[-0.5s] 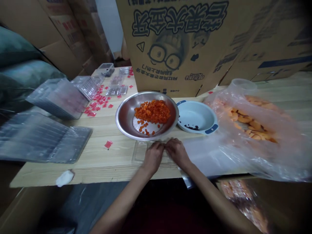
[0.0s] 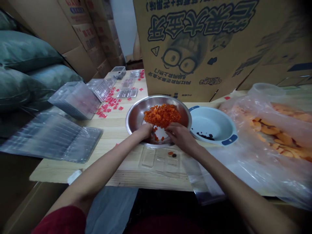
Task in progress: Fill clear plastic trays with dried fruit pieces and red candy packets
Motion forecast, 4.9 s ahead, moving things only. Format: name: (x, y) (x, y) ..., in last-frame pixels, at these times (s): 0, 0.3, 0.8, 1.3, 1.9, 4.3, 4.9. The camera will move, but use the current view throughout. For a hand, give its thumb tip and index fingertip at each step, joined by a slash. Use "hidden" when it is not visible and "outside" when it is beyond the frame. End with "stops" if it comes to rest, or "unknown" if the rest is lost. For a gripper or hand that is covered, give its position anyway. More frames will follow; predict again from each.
red candy packet: (117, 145) (117, 145) (117, 145) (117, 145) (127, 147) hidden (159, 152)
bunch of red candy packets: (108, 105) (108, 105) (108, 105) (108, 105) (108, 105) (126, 123) (123, 124)
pinch of orange dried fruit pieces: hidden (149, 129) (175, 162) (171, 161) stops
pinch of orange dried fruit pieces: hidden (154, 128) (189, 143) (171, 169) (169, 168) hidden (168, 168)
left hand: (154, 129)/(152, 128) (149, 131)/(150, 128) (171, 164)/(174, 167) (140, 141)/(144, 136) (127, 146)/(127, 148) (124, 115)/(123, 112) (117, 117)/(116, 116)
right hand: (167, 132)/(164, 134) (153, 131)/(152, 131) (187, 146)/(189, 145) (173, 175)/(167, 175) (171, 178)/(165, 173) unknown

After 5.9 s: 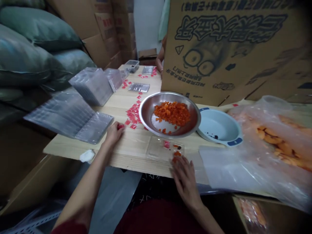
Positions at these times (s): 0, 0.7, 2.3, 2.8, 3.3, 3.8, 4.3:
red candy packet: (120, 127) (167, 154) stops
pale orange candy slices: hidden hidden hidden hidden (295, 135) (184, 153) (163, 145)
left hand: (124, 128)/(123, 128) (165, 155)/(169, 153) unknown
right hand: (176, 172)/(172, 162) (178, 176)/(172, 168) (309, 147)/(302, 147) (249, 132)/(254, 130) (302, 135)/(307, 141) (185, 158)/(184, 156) (167, 149)/(164, 145)

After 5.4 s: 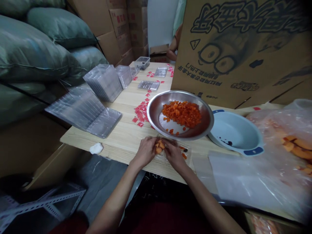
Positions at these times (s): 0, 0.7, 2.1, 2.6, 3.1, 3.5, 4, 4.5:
clear compartment tray: (171, 151) (171, 151) (171, 151) (171, 151) (171, 151) (173, 147) (171, 158) (165, 158)
clear plastic lid: hidden hidden (105, 122) (159, 170) (174, 153) (173, 147) (172, 158) (167, 158)
clear plastic sleeve: (233, 177) (233, 177) (233, 177) (233, 177) (233, 177) (233, 177) (233, 177) (226, 170)
red candy packet: (174, 144) (174, 144) (174, 144) (174, 144) (174, 144) (174, 142) (172, 150) (167, 149)
red candy packet: (172, 156) (172, 156) (172, 156) (172, 156) (172, 156) (172, 152) (175, 164) (171, 162)
pale orange candy slices: (160, 147) (160, 147) (160, 147) (160, 147) (160, 147) (162, 144) (162, 160) (158, 162)
orange dried fruit piece: (182, 146) (182, 146) (182, 146) (182, 146) hidden hidden hidden (174, 146)
small dark dried berry: (186, 150) (186, 150) (186, 150) (186, 150) (185, 149) (185, 148) (184, 147) (178, 144)
pinch of orange dried fruit pieces: (184, 156) (184, 156) (184, 156) (184, 156) (184, 152) (183, 149) (184, 155) (179, 152)
left hand: (156, 147)/(162, 143) (118, 129)/(119, 126) (102, 124)/(104, 126) (141, 171)/(140, 174) (157, 146)/(157, 141) (160, 138)/(158, 139) (168, 161)/(164, 152) (162, 162)/(159, 153)
right hand: (166, 148)/(159, 139) (171, 159)/(165, 151) (184, 177)/(179, 168) (181, 168)/(175, 160) (191, 158)/(191, 154) (190, 147)/(189, 143) (189, 153)/(188, 147) (210, 180)/(206, 174)

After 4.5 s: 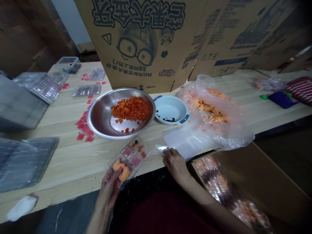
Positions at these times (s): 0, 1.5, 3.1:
clear compartment tray: (128, 161) (136, 162) (153, 159)
clear plastic lid: (128, 161) (136, 161) (153, 159)
clear plastic sleeve: (175, 143) (161, 151) (153, 158)
red candy packet: (127, 152) (133, 153) (151, 150)
red candy packet: (136, 161) (143, 161) hidden
pale orange candy slices: (121, 170) (130, 171) (148, 166)
pinch of orange dried fruit pieces: (143, 155) (151, 154) hidden
left hand: (123, 169)/(119, 160) (130, 169)/(127, 161) unknown
right hand: (168, 157)/(165, 154) (162, 151)/(166, 154) (152, 163)/(150, 169)

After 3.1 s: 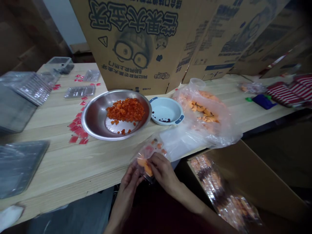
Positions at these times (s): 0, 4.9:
right hand: (149, 163)/(147, 169) (238, 174)/(238, 174)

